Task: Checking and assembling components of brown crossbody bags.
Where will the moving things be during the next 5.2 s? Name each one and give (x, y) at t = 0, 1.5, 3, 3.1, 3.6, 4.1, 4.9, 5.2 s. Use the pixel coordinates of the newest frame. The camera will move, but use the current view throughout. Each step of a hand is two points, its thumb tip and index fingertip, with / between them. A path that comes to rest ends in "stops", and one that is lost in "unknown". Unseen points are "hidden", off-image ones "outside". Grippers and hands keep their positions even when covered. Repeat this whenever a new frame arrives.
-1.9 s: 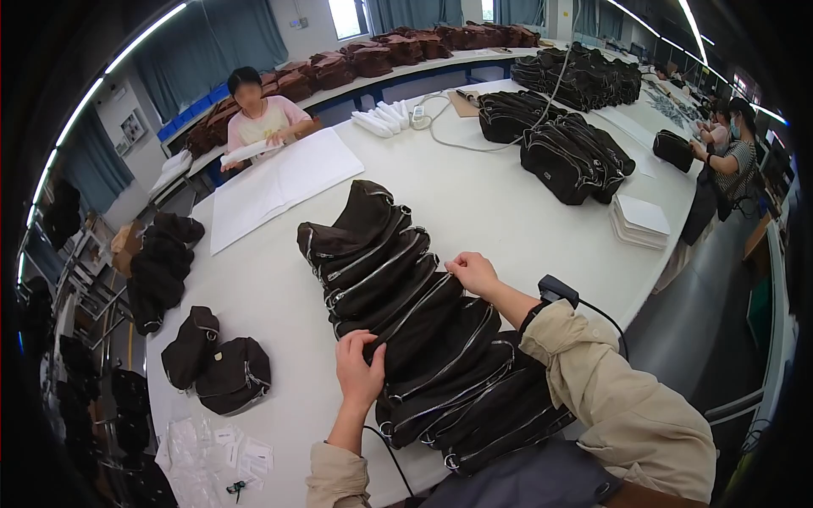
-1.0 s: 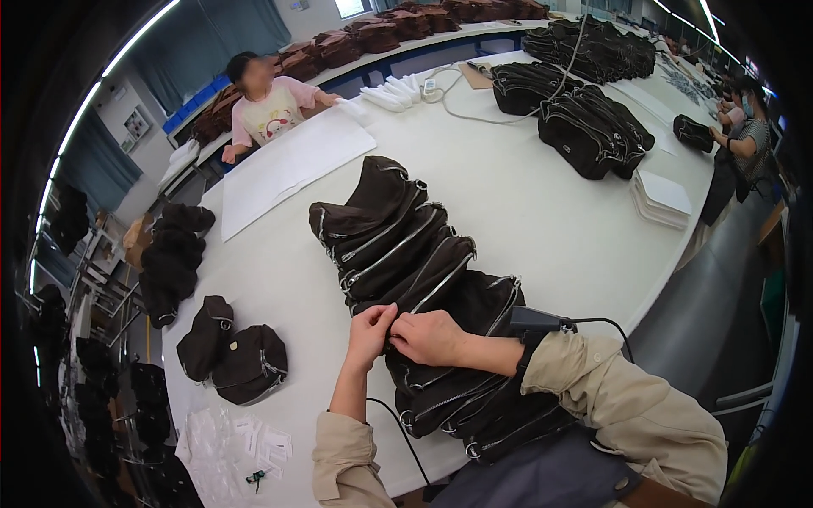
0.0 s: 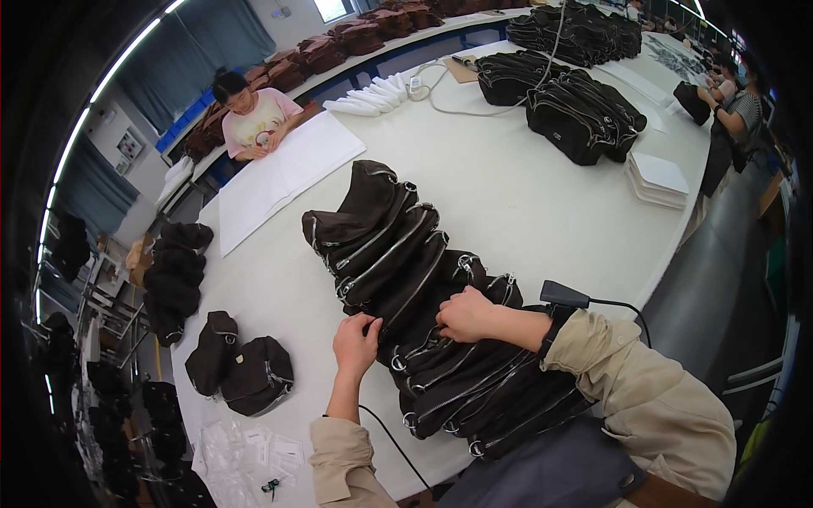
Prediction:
dark brown crossbody bag: (406, 287) (402, 288) (410, 277) (408, 282) (419, 308) (411, 300) stops
left hand: (377, 321)/(370, 318) (387, 325)/(374, 330) (390, 328)/(383, 325) (393, 339)/(391, 334) (389, 310)/(382, 305) (357, 304)/(371, 303) (384, 315)/(373, 303) (381, 301)/(369, 293)
right hand: (445, 335)/(446, 325) (409, 276)/(419, 279) (450, 218)/(448, 204) (421, 247)/(417, 236) (439, 320)/(445, 317) (385, 316)/(375, 306) (433, 214)/(442, 209) (398, 253)/(403, 256)

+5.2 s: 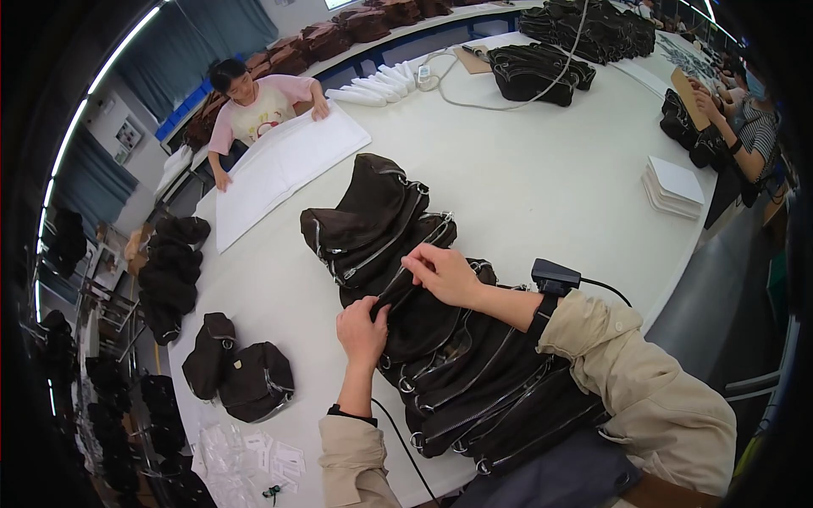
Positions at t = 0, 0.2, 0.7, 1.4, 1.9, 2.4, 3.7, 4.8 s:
dark brown crossbody bag: (381, 236) (381, 236) (381, 236) (381, 236) (380, 230) (388, 228) (367, 224) (376, 236)
dark brown crossbody bag: (400, 267) (393, 251) (391, 252) (408, 263) (408, 262) (400, 251) stops
left hand: (387, 310)/(374, 301) (360, 279)/(355, 283) (361, 283)/(360, 289) (390, 312)/(383, 312) (356, 268)/(351, 261) (357, 263)/(358, 269) (329, 265)/(329, 265) (352, 277)/(354, 282)
right hand: (407, 262)/(411, 265) (392, 299)/(395, 291) (406, 255)/(410, 252) (453, 242)/(452, 239) (409, 293)/(416, 286) (382, 294)/(384, 275) (390, 244)/(396, 242) (404, 194)/(410, 199)

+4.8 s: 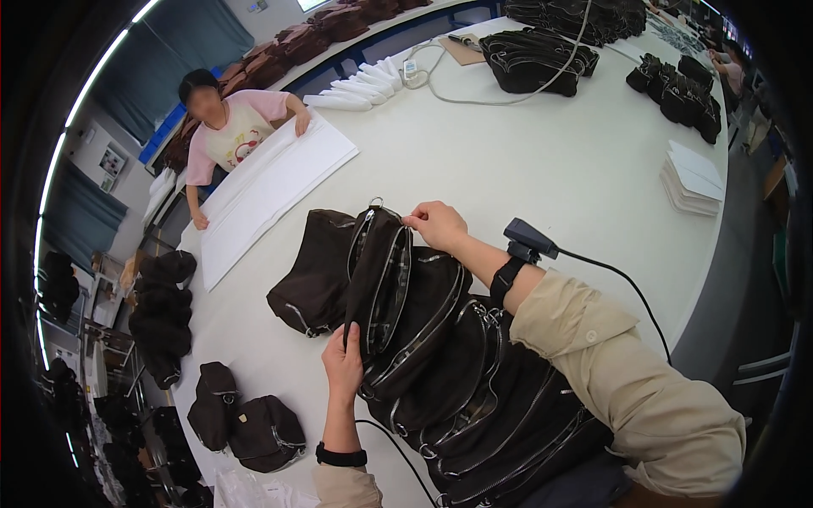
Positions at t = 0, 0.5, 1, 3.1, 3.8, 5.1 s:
dark brown crossbody bag: (311, 273) (311, 273) (316, 268) (328, 284) (329, 281) (344, 266)
left hand: (354, 326)/(358, 328) (359, 349)/(367, 322) (321, 313)/(312, 306) (313, 315)/(315, 333) (319, 323)/(322, 335) outside/(494, 488)
right hand: (405, 220)/(412, 222) (410, 213)/(408, 189) (408, 319)/(411, 303) (346, 357)/(335, 344) (333, 299)/(341, 293) (612, 413)/(623, 382)

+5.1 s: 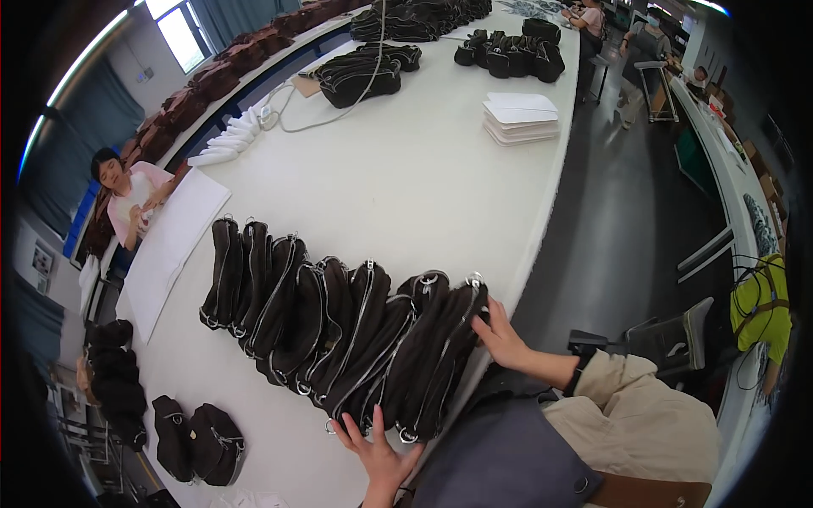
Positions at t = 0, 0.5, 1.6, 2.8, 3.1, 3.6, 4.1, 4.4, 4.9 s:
dark brown crossbody bag: (414, 352) (395, 311) (387, 313) (395, 289) (397, 286) (395, 313) (391, 296) (377, 302) (381, 294)
dark brown crossbody bag: (447, 362) (453, 318) (437, 269) (453, 308) (457, 301) (449, 357) stops
piece of beige masking tape: hidden hidden hidden (462, 355) (482, 335) (420, 405) (362, 369) hidden hidden
left hand: (417, 445)/(382, 414) (439, 375)/(428, 346) (407, 390)/(402, 366) (398, 332)/(401, 314) (399, 349)/(413, 328) (445, 385)/(445, 370) (390, 339)/(373, 302) (352, 317)/(340, 309) (351, 311)/(348, 302)
right hand: (475, 321)/(482, 295) (465, 257)/(458, 253) (514, 289)/(505, 267) (468, 348)/(468, 349) (489, 322)/(487, 325) (423, 403)/(413, 388) (419, 312)/(409, 313) (412, 317)/(409, 312) (397, 323)/(400, 316)

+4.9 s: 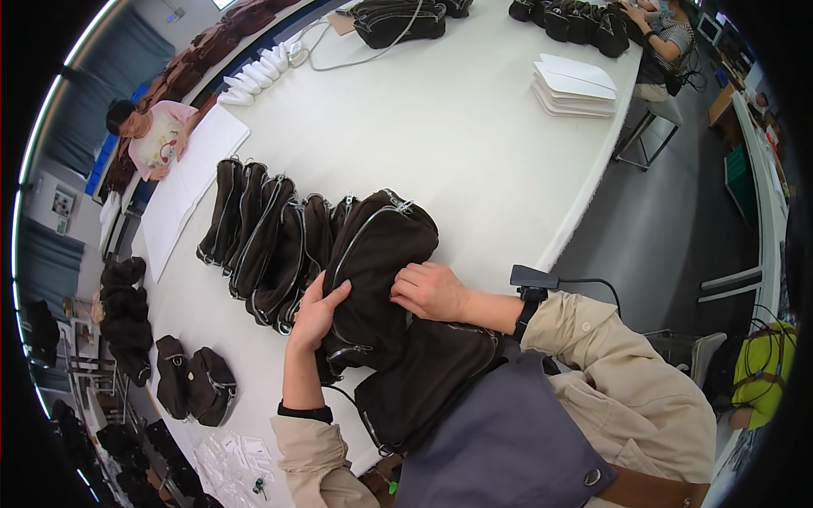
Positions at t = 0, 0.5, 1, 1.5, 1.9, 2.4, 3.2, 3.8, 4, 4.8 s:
dark brown crossbody bag: (343, 304) (343, 304) (343, 304) (343, 304) (335, 307) (340, 302) (367, 282) (346, 302) (345, 305) (377, 327)
dark brown crossbody bag: (379, 273) (380, 280) (400, 256) (413, 334) (404, 363) stops
piece of beige masking tape: hidden hidden (347, 329) (345, 394) (275, 358) (269, 347) (325, 364) hidden hidden (357, 391)
piece of beige masking tape: hidden (437, 265) (377, 310) (353, 384) hidden hidden (326, 359) hidden hidden (361, 383)
piece of beige masking tape: hidden hidden hidden hidden hidden (358, 320) (315, 355) hidden hidden (351, 394)
left hand: (348, 282)/(348, 269) (351, 285)/(349, 273) (376, 305)/(367, 272) (404, 387)/(407, 346) (323, 313)/(321, 313) (314, 301)/(324, 307) (364, 324)/(352, 321) (323, 298)/(329, 312) (325, 301)/(329, 315) (406, 358)/(392, 345)
right hand: (397, 300)/(401, 293) (436, 256)/(439, 256) (397, 310)/(391, 308) (422, 318)/(429, 314) (374, 300)/(370, 294) (369, 313)/(367, 304) (324, 365)/(338, 353) (371, 342)/(382, 318) (376, 333)/(382, 322) (380, 303)/(388, 298)

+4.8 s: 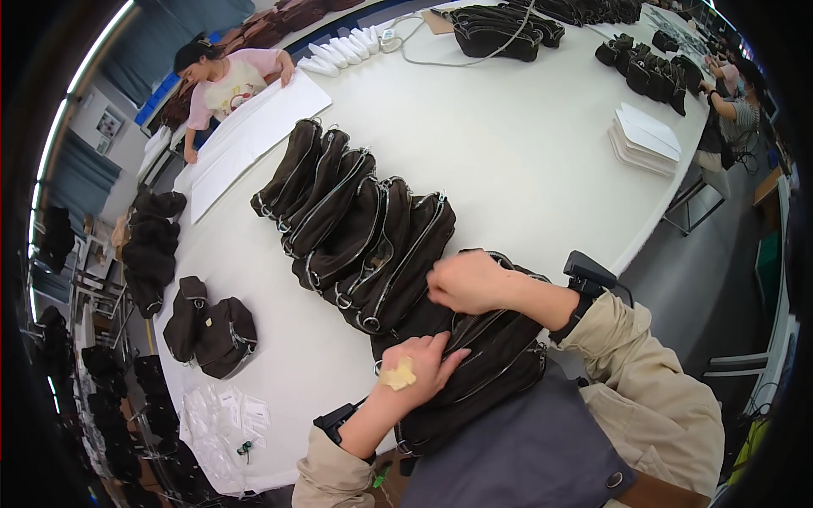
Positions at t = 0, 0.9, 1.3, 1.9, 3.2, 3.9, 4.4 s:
dark brown crossbody bag: (410, 263) (384, 251) (379, 260) (392, 252) (381, 271) stops
piece of beige masking tape: (398, 376) (299, 301) (310, 303) (326, 306) hidden hidden hidden
piece of beige masking tape: (404, 368) hidden hidden (330, 300) hidden hidden hidden
piece of beige masking tape: (391, 377) hidden hidden (322, 311) hidden hidden hidden
left hand: (455, 353)/(445, 338) (358, 288)/(345, 257) (362, 271)/(352, 263) (370, 285)/(356, 276) (356, 281)/(361, 279) stops
right hand: (442, 296)/(449, 293) (391, 268)/(388, 258) (394, 294)/(395, 278) (376, 284)/(377, 278) (398, 291)/(407, 276) stops

